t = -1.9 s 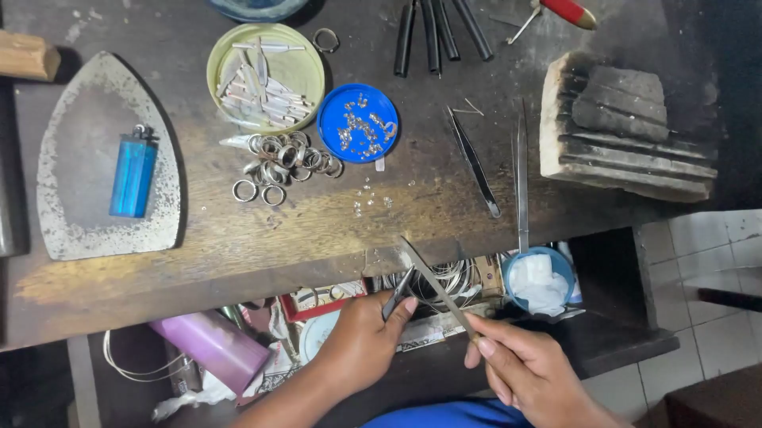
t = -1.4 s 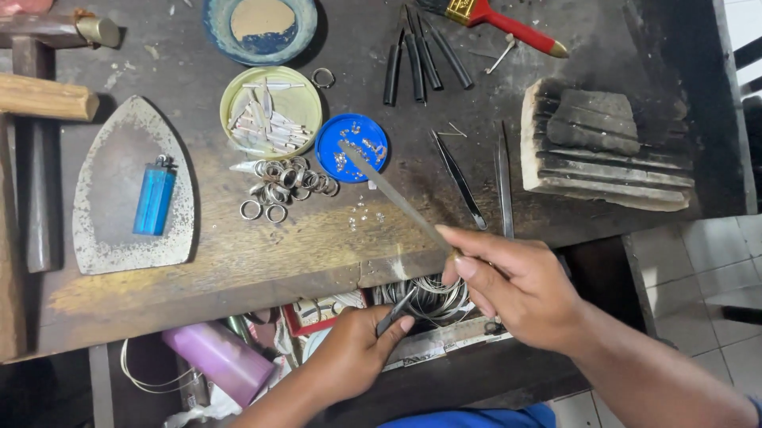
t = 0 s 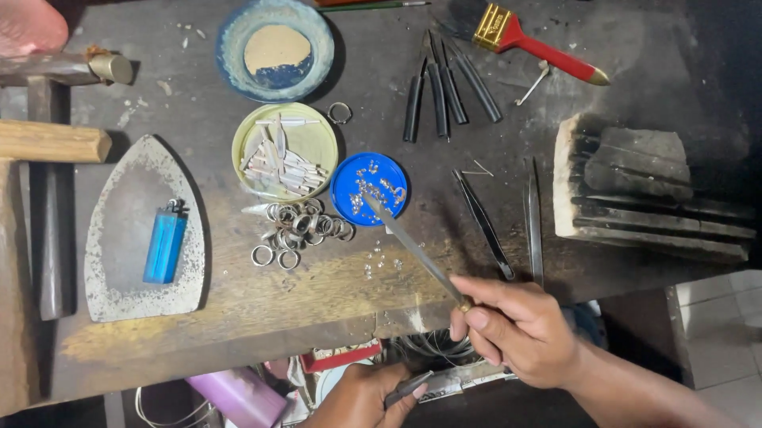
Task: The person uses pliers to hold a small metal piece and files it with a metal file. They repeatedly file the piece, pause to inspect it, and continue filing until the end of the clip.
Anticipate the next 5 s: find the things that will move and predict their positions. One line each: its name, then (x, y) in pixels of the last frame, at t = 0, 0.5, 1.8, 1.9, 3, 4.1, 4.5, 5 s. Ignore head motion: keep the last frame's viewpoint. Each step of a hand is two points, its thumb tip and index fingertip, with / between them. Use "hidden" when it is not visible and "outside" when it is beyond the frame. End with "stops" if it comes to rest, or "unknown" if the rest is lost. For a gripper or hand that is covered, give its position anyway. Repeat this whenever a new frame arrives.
metal file with wooden handle: (431, 266) (430, 270) (460, 352) (467, 368) (448, 361) (413, 307) (422, 324) (427, 323)
dark metal pliers: (402, 390) (402, 406) (402, 359) (402, 360) (401, 360) (404, 385) (410, 403) (408, 401)
tiny silver metal piece: (431, 373) (437, 390) (422, 326) (422, 327) (421, 327) (435, 356) (449, 378) (445, 376)
left hand: (426, 387)/(437, 366) (424, 405)/(422, 403) (418, 361)/(403, 391) (418, 361)/(407, 390) (418, 364)/(418, 385) (424, 393)/(395, 416) (434, 416)/outside (432, 416)/outside
right hand: (475, 319)/(458, 277) (472, 325)/(454, 282) (497, 394)/(472, 353) (503, 415)/(481, 372) (477, 404)/(459, 364) (454, 373)/(436, 314) (457, 386)/(436, 329) (451, 384)/(445, 328)

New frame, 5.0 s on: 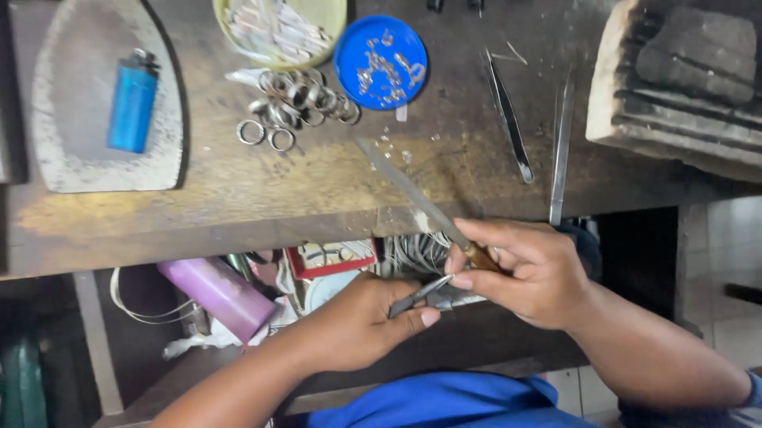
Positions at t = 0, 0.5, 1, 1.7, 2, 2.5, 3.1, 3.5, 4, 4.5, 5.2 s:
metal file with wooden handle: (439, 219) (434, 219) (431, 220) (432, 218) (427, 213) (476, 279) (480, 283) (465, 263) (468, 241) (449, 246) (476, 278)
dark metal pliers: (410, 301) (408, 298) (406, 299) (405, 297) (404, 289) (404, 263) stops
tiny silver metal piece: (452, 276) (448, 276) (446, 275) (445, 274) (459, 255) (430, 235) stops
left hand: (435, 315)/(404, 327) (427, 313)/(409, 319) (425, 310)/(406, 314) (423, 305)/(404, 313) (420, 293)/(410, 305) (418, 266)/(400, 290) (418, 266)/(409, 260) (417, 262)/(407, 282) (416, 263)/(412, 277) (414, 255)/(397, 288) (417, 263)/(409, 285)
right hand: (458, 284)/(460, 223) (452, 278)/(459, 226) (449, 278)/(460, 227) (447, 277)/(456, 226) (446, 270)/(451, 217) (508, 322)/(488, 283) (513, 321)/(494, 286) (498, 297)/(477, 263) (500, 280)/(482, 242) (479, 276)/(456, 251) (507, 317)/(489, 282)

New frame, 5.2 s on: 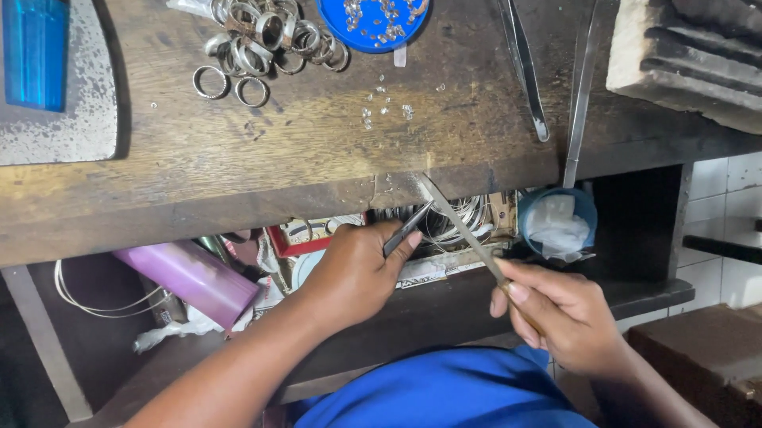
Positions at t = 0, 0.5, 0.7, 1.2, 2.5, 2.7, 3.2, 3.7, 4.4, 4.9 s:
metal file with wooden handle: (482, 253) (490, 231) (482, 259) (429, 180) (432, 198) (431, 197) (434, 201) (433, 200) (488, 261) (483, 259)
dark metal pliers: (400, 235) (399, 236) (399, 236) (401, 266) (407, 286) (406, 286) (407, 287) (407, 287) (402, 238) (402, 238)
tiny silver metal piece: (432, 202) (431, 202) (430, 204) (443, 241) (455, 267) (455, 264) (459, 268) (458, 268) (429, 204) (432, 202)
left hand: (417, 238)/(407, 262) (415, 240)/(409, 255) (416, 240)/(407, 252) (423, 271)/(399, 289) (432, 296)/(406, 299) (430, 296)/(401, 305) (433, 299)/(403, 304) (431, 298)/(406, 303) (422, 242)/(411, 265) (422, 241)/(414, 263)
right hand: (516, 293)/(497, 257) (528, 281)/(516, 243) (514, 300)/(494, 263) (473, 249)/(467, 179) (457, 270)/(468, 204) (455, 279)/(469, 204) (461, 272)/(474, 210) (461, 272)/(474, 212) (520, 304)/(501, 262) (516, 301)/(497, 262)

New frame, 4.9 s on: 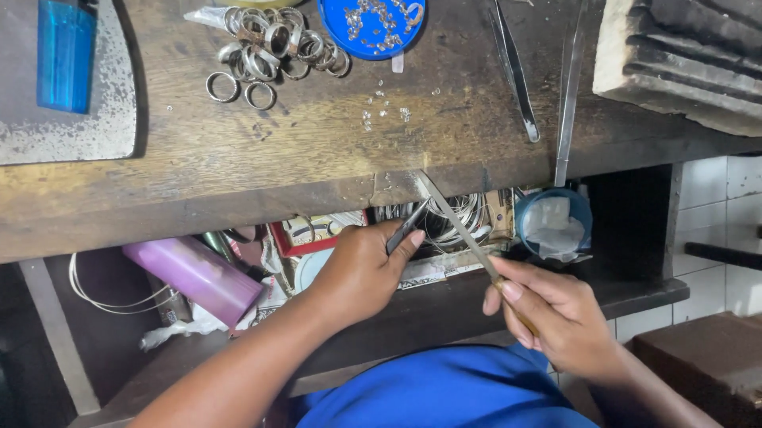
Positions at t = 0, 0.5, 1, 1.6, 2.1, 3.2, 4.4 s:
metal file with wooden handle: (479, 252) (478, 248) (483, 226) (474, 251) (443, 154) (433, 185) (465, 237)
dark metal pliers: (401, 233) (401, 231) (401, 231) (400, 234) (399, 256) (401, 271) (398, 234)
tiny silver metal piece: (430, 199) (431, 196) (430, 197) (429, 200) (442, 234) (449, 254) (430, 202)
left hand: (420, 235)/(412, 257) (419, 235)/(409, 257) (420, 235)/(407, 262) (417, 235)/(408, 260) (415, 263)/(391, 272) (422, 280)/(396, 282) (412, 234)/(401, 248)
right hand: (511, 292)/(492, 254) (510, 288)/(492, 251) (518, 277)/(505, 234) (504, 293)/(487, 253) (473, 230)/(472, 169) (448, 252)/(451, 201) (498, 272)/(476, 235)

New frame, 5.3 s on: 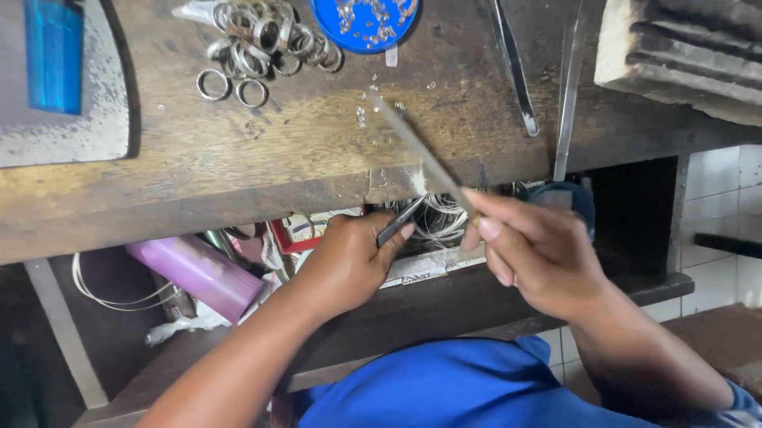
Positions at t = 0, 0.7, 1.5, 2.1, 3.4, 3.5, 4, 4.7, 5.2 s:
metal file with wooden handle: (448, 184) (479, 89) (481, 0) (485, 7) (427, 5) (428, 7) outside (415, 4) outside
dark metal pliers: (394, 227) (396, 266) (102, 114) (109, 119) (106, 134) (106, 135) (106, 137) (112, 141) (110, 143)
tiny silver metal piece: (426, 195) (445, 244) hidden hidden hidden hidden hidden hidden hidden
left hand: (409, 231)/(392, 252) (418, 271)/(394, 276) (174, 119)/(204, 150) (180, 130)/(210, 151) (179, 133)/(200, 163) (179, 133)/(200, 163) (179, 135)/(206, 166) (184, 139)/(211, 166) (184, 143)/(208, 165)
right hand: (487, 226)/(466, 189) (483, 194)/(492, 107) (467, 110)/(489, 14) (470, 112)/(496, 17) (420, 108)/(447, 13) (420, 109)/(448, 14) (427, 100)/(448, 12) (433, 108)/(440, 27) (436, 72)/outside

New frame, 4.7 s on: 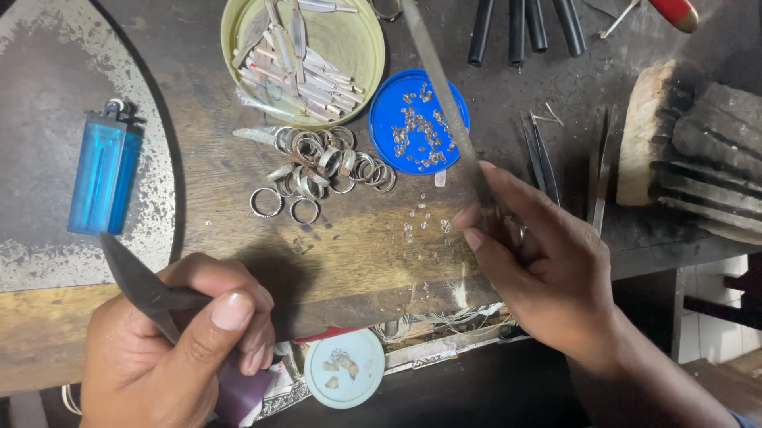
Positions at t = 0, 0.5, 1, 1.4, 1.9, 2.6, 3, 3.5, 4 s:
metal file with wooden handle: (464, 145) (447, 142) (395, 146) (387, 150) (372, 155) (370, 153) (454, 249) (485, 315) (495, 340)
dark metal pliers: (164, 304) (161, 306) (160, 304) (156, 305) (155, 303) (155, 305) (190, 343) (447, 368) (436, 363)
left hand: (243, 298)/(261, 314) (242, 302)/(258, 312) (242, 302)/(257, 314) (240, 300)/(256, 311) (240, 302)/(257, 309) (241, 303)/(258, 311) (276, 332)/(278, 359) (506, 348)/(493, 379) (493, 354)/(491, 356)
right hand: (475, 235)/(492, 172) (483, 208)/(486, 157) (436, 215)/(441, 153) (435, 207)/(421, 154) (442, 204)/(421, 163) (459, 213)/(425, 151) (481, 299)/(544, 251) (507, 348)/(588, 327) (509, 351)/(619, 357)

